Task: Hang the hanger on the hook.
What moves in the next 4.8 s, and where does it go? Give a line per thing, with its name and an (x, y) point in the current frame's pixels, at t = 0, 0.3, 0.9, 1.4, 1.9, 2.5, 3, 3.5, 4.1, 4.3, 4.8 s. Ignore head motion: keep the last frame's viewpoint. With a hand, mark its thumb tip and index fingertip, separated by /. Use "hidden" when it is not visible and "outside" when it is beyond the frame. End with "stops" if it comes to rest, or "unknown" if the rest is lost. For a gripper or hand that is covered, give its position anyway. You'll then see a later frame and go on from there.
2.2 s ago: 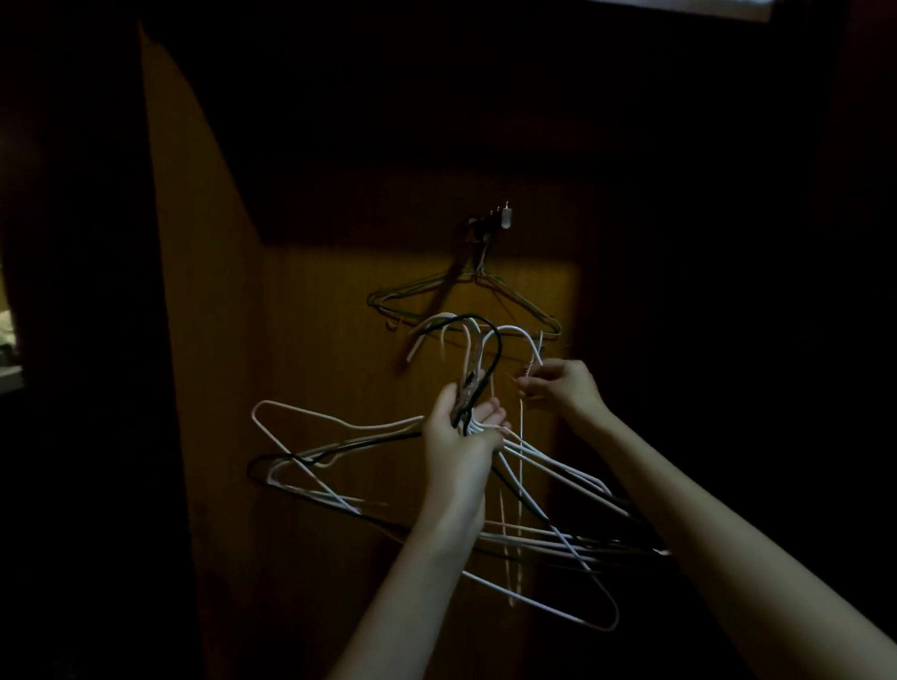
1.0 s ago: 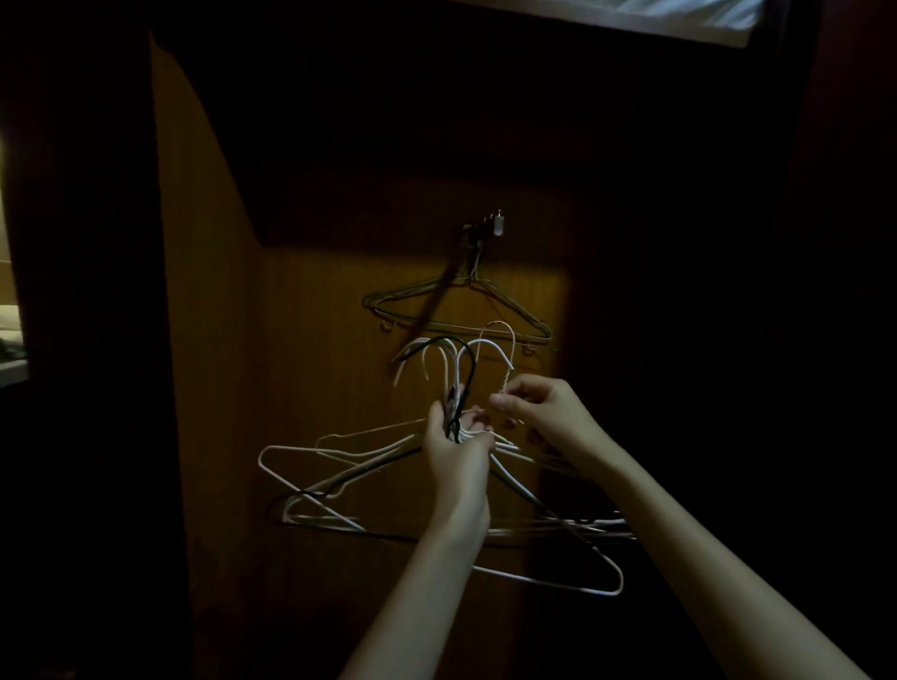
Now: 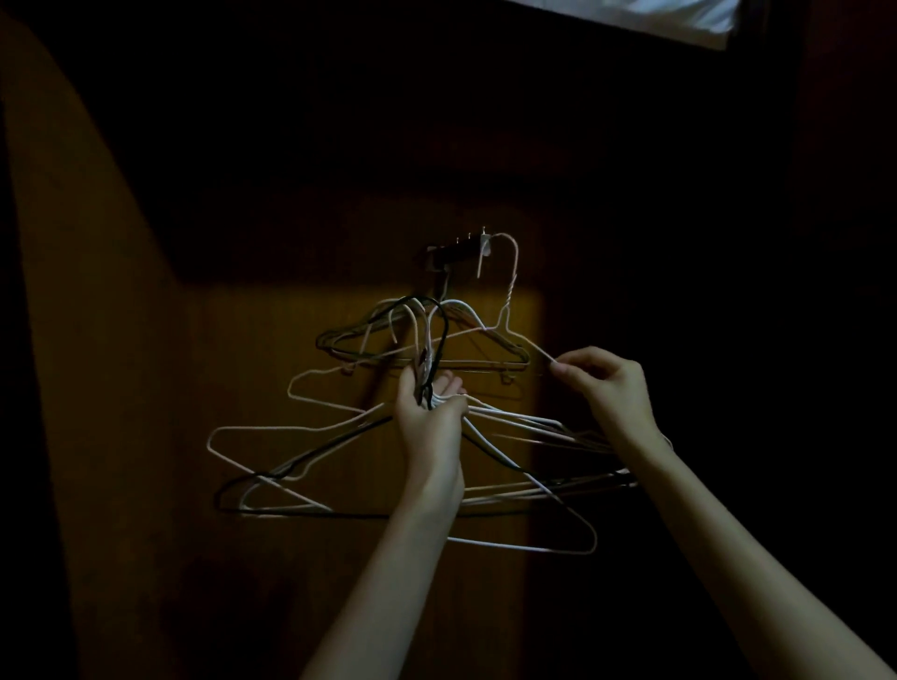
thin pale pink wire hanger: (491, 376) (488, 347) (471, 329) (448, 333) (440, 334) stops
cream wire hanger: (428, 456) (430, 427) (422, 384) (406, 379) (394, 379) (402, 397) (411, 422) (426, 416) (440, 417) (446, 412) (452, 395)
pink notched hanger: (430, 457) (432, 428) (423, 386) (406, 381) (394, 381) (403, 398) (410, 424) (418, 442) (426, 455) (429, 453) (435, 457)
beige wire hanger: (425, 456) (427, 428) (420, 385) (404, 379) (394, 378) (401, 396) (408, 423) (415, 440) (423, 453) (426, 451) (432, 455)
white wire hanger: (416, 472) (420, 441) (413, 397) (398, 391) (386, 389) (393, 408) (400, 436) (408, 452) (416, 462) (418, 459) (424, 464)
black notched hanger: (421, 465) (423, 435) (417, 390) (403, 384) (390, 383) (398, 403) (406, 430) (413, 447) (421, 454) (424, 452) (431, 456)
left hand: (462, 409)/(412, 362) (461, 383)/(409, 343) (449, 349)/(410, 312) (433, 344)/(403, 309) (421, 343)/(383, 311) (426, 365)/(387, 327) (436, 391)/(399, 348) (445, 407)/(405, 365) (450, 397)/(414, 373) (450, 379)/(430, 367) (455, 381)/(436, 368)
right hand: (551, 363)/(550, 362) (544, 333)/(540, 331) (512, 311)/(510, 310) (483, 314)/(481, 313) (475, 322)/(475, 321) (469, 335)/(467, 328) (454, 380)/(451, 389) (473, 379)/(470, 388) (491, 381)/(487, 391) (496, 375)/(493, 387) (494, 367)/(488, 378)

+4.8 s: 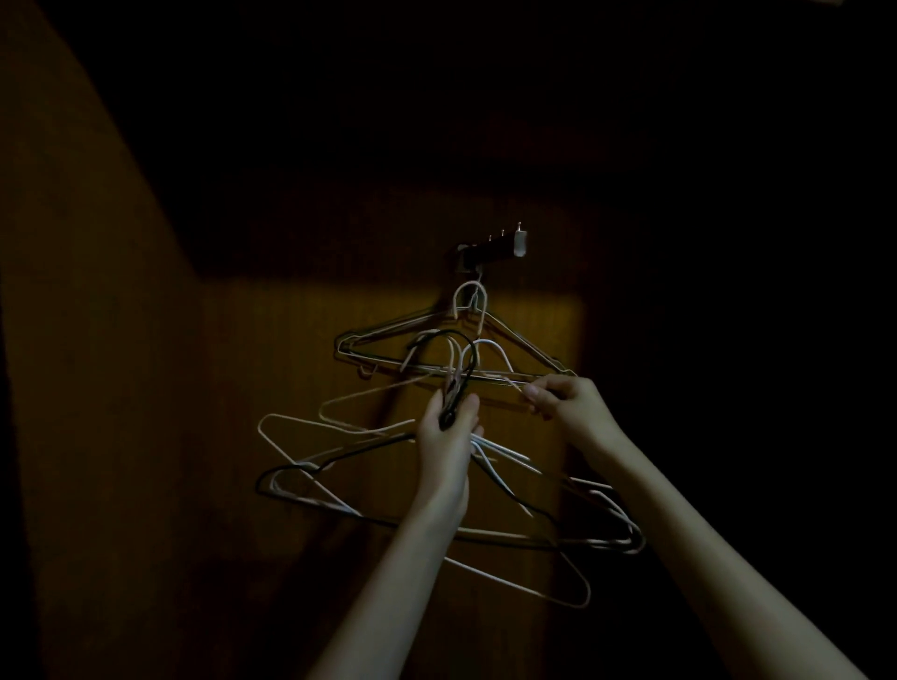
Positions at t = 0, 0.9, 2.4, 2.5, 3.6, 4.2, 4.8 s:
cream wire hanger: (474, 415) (506, 378) (485, 349) (483, 347) (473, 345) stops
pink notched hanger: (448, 487) (446, 446) (435, 414) (431, 409) (422, 399) (428, 419) (436, 433)
beige wire hanger: (446, 484) (444, 445) (432, 413) (429, 408) (420, 398) (425, 418) (430, 440)
white wire hanger: (436, 494) (435, 457) (424, 424) (418, 418) (411, 407) (417, 429) (420, 450)
black notched hanger: (444, 485) (444, 450) (430, 417) (425, 412) (418, 402) (425, 423) (429, 443)
left hand: (477, 400)/(457, 382) (480, 376)/(438, 350) (463, 356)/(425, 328) (460, 352)/(425, 322) (452, 353)/(420, 316) (454, 381)/(420, 336) (461, 396)/(421, 345)
right hand: (524, 385)/(517, 398) (563, 351)/(559, 346) (530, 321)/(526, 317) (524, 320)/(520, 318) (506, 325)/(505, 322) (483, 367)/(479, 359) (489, 384)/(491, 396)

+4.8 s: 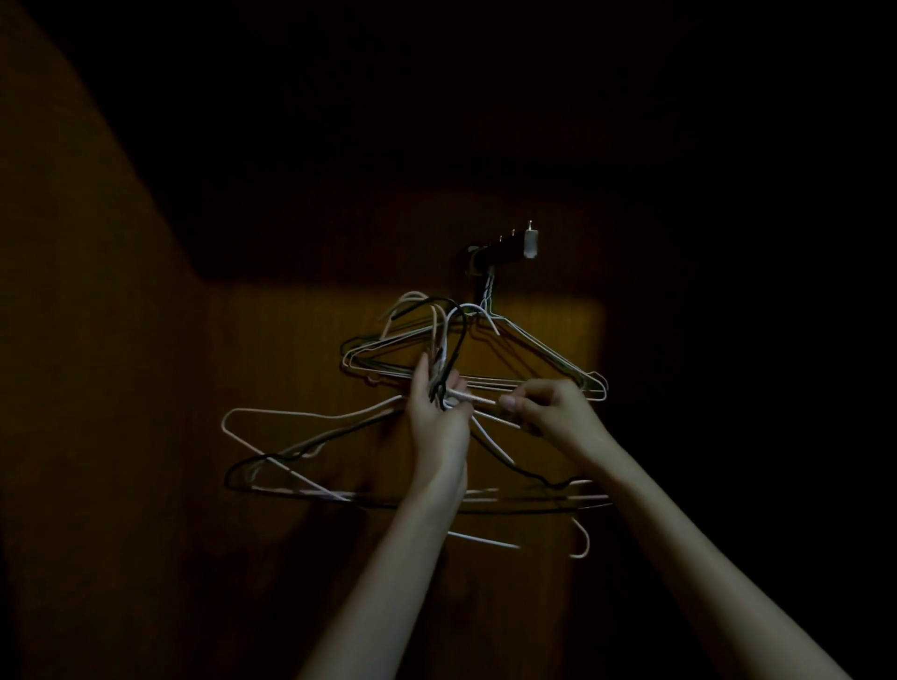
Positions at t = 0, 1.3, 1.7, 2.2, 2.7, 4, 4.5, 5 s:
pink notched hanger: (440, 449) (509, 362) (498, 354) (491, 350) (482, 353) (475, 358) stops
beige wire hanger: (435, 456) (430, 442) (422, 431) (416, 413) (412, 413) (415, 454) (435, 474) (463, 438)
white wire hanger: (423, 467) (423, 448) (415, 437) (405, 421) (400, 420) (404, 464) (423, 483) (431, 486)
black notched hanger: (433, 460) (430, 446) (422, 434) (412, 417) (407, 416) (412, 459) (430, 480) (437, 488)
left hand: (467, 409)/(426, 353) (475, 384)/(431, 332) (462, 375)/(424, 326) (449, 365)/(417, 319) (444, 364)/(411, 321) (453, 397)/(419, 348) (476, 415)/(430, 353) (485, 429)/(454, 348)
right hand: (498, 396)/(500, 409) (576, 352)/(576, 346) (557, 339)/(554, 335) (537, 332)/(535, 329) (525, 339)/(525, 335) (501, 410)/(498, 407) (521, 436)/(517, 430) (538, 412)/(539, 409)

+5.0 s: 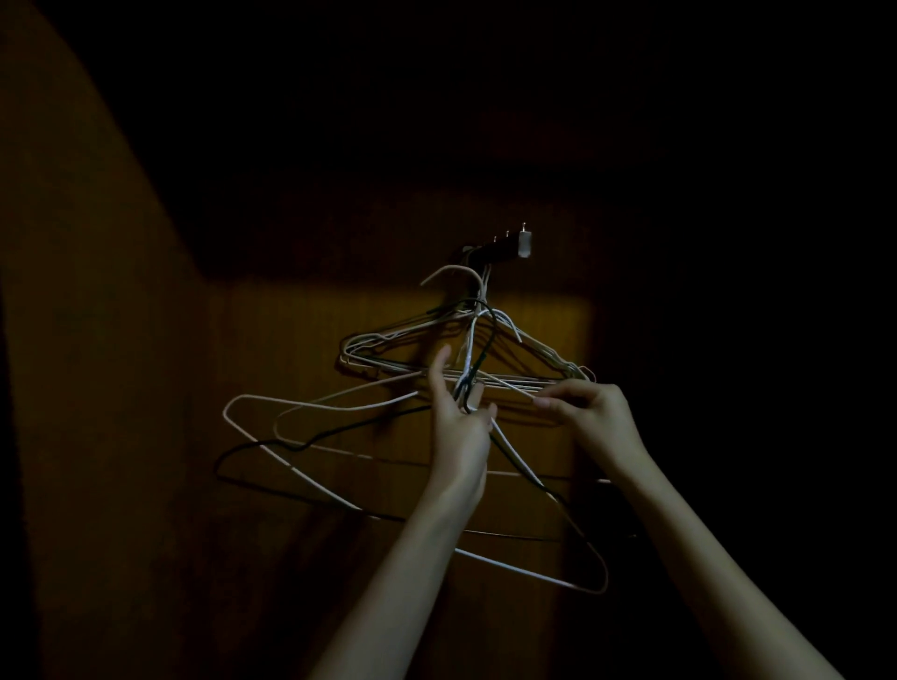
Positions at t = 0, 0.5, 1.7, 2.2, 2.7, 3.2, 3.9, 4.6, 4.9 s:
beige wire hanger: (462, 425) (477, 411) (486, 355) (478, 355) stops
white wire hanger: (432, 471) (430, 467) (418, 413) (419, 402) (420, 412) (420, 426) (450, 445) (477, 484) (469, 512)
black notched hanger: (437, 472) (431, 467) (421, 415) (422, 403) (424, 413) (425, 429) (443, 449) (462, 476) (453, 506)
left hand: (482, 418)/(453, 342) (472, 400)/(441, 334) (458, 361)/(431, 303) (456, 355)/(430, 299) (457, 360)/(433, 308) (458, 378)/(430, 319) (477, 384)/(444, 333) (495, 420)/(475, 390) (484, 443)/(449, 415)
right hand: (531, 402)/(532, 399) (554, 392)/(550, 388) (539, 334)/(538, 334) (530, 334)/(529, 334) (530, 338)/(530, 334) (507, 364)/(507, 352) (490, 423)/(485, 411) (512, 398)/(496, 385) (478, 424)/(451, 412)

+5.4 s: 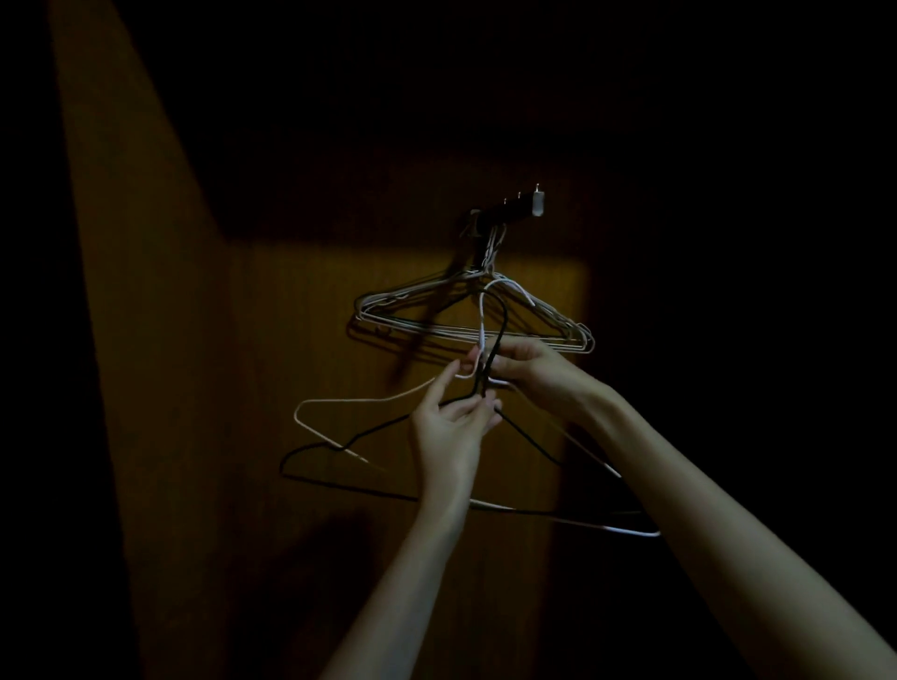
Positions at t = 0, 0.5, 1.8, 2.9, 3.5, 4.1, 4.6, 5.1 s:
white wire hanger: (478, 443) (479, 434) (509, 445) (509, 417) (528, 360) (520, 321) (497, 313) (483, 317)
black notched hanger: (465, 456) (440, 456) (481, 445) (486, 411) (492, 409) (485, 360) (465, 337) (461, 339)
left hand: (498, 394)/(462, 357) (477, 396)/(464, 369) (500, 408)/(486, 386) (505, 364)/(492, 341) (517, 358)/(502, 338) (506, 315)/(492, 297) (484, 301)/(474, 286) (476, 303)/(466, 288)
right hand: (486, 364)/(467, 360) (484, 362)/(471, 366) (508, 366)/(515, 370) (563, 412)/(562, 417) (585, 337)/(580, 329) (567, 295)/(559, 291) (533, 289)/(530, 290) (516, 298)/(518, 299)

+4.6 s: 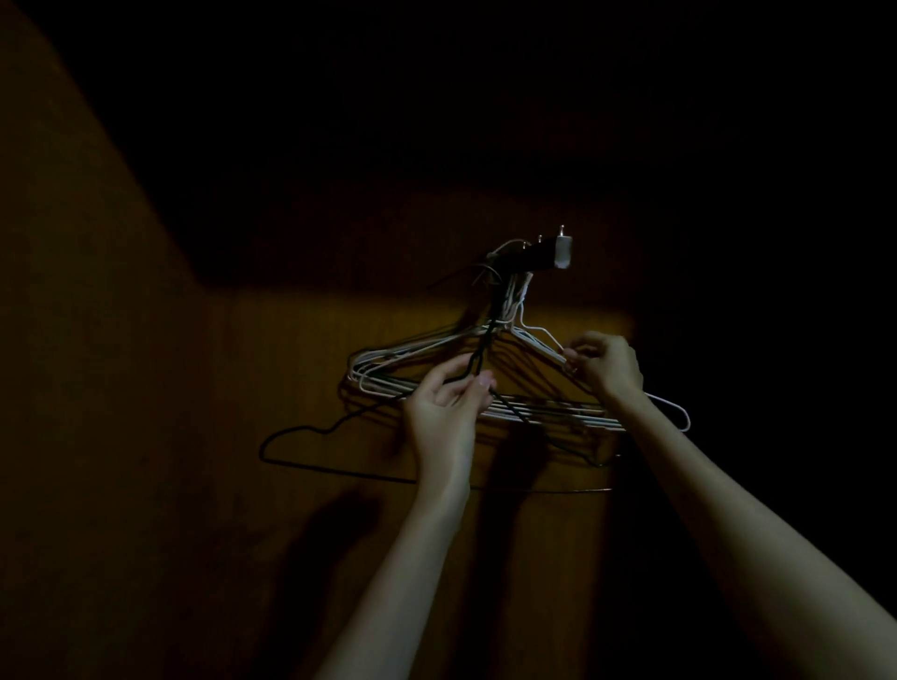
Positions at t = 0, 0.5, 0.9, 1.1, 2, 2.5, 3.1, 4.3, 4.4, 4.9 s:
white wire hanger: (516, 379) (499, 381) (496, 382) (496, 382) (496, 382) (496, 382) (496, 382) (496, 382) (496, 382) hidden
black notched hanger: (457, 435) (454, 433) (460, 438) (471, 446) (529, 406) (505, 378) (494, 374) (502, 396) (502, 396) hidden
left hand: (492, 374)/(478, 355) (482, 375)/(468, 355) (488, 382)/(471, 362) (494, 383)/(480, 362) (523, 392)/(479, 322) (498, 358)/(471, 326) (476, 370)/(465, 362) outside outside unknown
right hand: (562, 350)/(558, 351) (541, 359)/(544, 360) (544, 401)/(545, 401) (535, 447)/(538, 440) (618, 407)/(615, 394) (565, 365)/(563, 363) (548, 373)/(545, 371) outside outside unknown

